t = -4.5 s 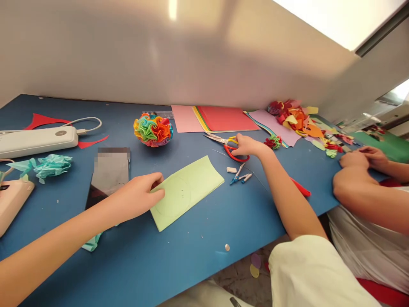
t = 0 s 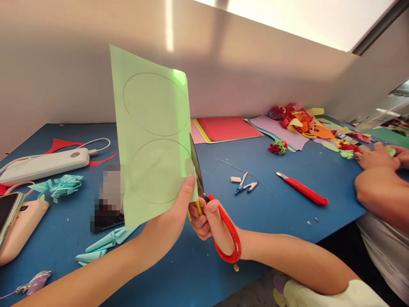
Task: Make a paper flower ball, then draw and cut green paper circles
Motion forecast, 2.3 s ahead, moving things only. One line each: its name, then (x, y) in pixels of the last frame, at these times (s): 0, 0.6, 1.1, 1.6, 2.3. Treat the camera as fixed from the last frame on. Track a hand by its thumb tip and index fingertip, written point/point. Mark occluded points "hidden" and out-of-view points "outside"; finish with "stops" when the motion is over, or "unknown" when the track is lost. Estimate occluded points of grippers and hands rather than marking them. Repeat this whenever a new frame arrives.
light green paper with drawn circles: (155, 138) (170, 129) (170, 132) (169, 138) (164, 140)
left hand: (190, 184)/(188, 193) (192, 180)/(185, 201) (190, 185)/(185, 208) (189, 188)/(186, 212) (192, 182)/(183, 212)
right hand: (218, 199)/(203, 217) (233, 210)/(182, 207) (234, 199)/(193, 210) unknown

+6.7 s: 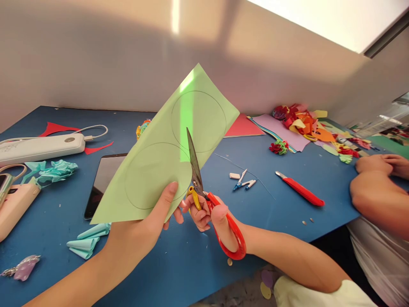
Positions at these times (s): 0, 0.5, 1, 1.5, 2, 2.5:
light green paper with drawn circles: (172, 149) (170, 149) (164, 154) (174, 155) (174, 158) (175, 158)
left hand: (180, 186)/(177, 213) (179, 182)/(177, 209) (175, 181)/(171, 203) (173, 183)/(165, 204) (173, 183)/(163, 209) (173, 183)/(166, 206)
right hand: (220, 205)/(189, 212) (216, 205)/(192, 214) (213, 203)/(195, 214) (220, 194)/(179, 205) (210, 192)/(177, 206) unknown

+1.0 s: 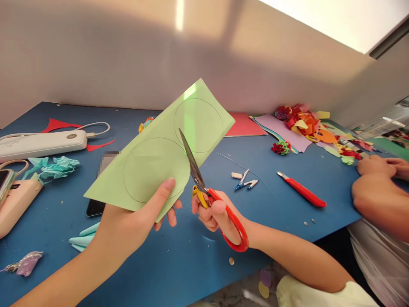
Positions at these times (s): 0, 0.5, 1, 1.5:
light green paper with drawn circles: (169, 152) (179, 153) (179, 156) (180, 156)
left hand: (180, 179)/(175, 201) (177, 181)/(169, 202) (177, 181)/(167, 207) (178, 181)/(171, 204)
right hand: (218, 202)/(198, 213) (226, 193)/(183, 203) (216, 190)/(181, 204) unknown

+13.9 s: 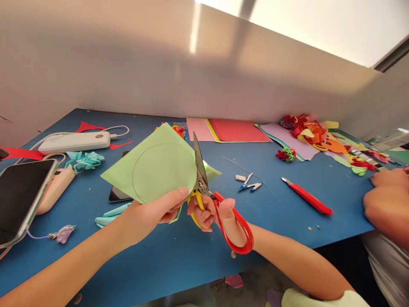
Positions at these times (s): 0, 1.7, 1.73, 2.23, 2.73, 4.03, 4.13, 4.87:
left hand: (189, 189)/(164, 208) (189, 184)/(186, 205) (191, 185)/(187, 208) (191, 194)/(182, 206) (191, 192)/(179, 217) (186, 188)/(154, 210) (185, 185)/(154, 208) (181, 185)/(154, 207)
right hand: (229, 199)/(192, 216) (229, 227)/(181, 213) (232, 225)/(181, 214) (240, 216)/(196, 219) (232, 214)/(190, 219) (222, 216)/(199, 218) (221, 216)/(199, 218) (207, 212)/(199, 220)

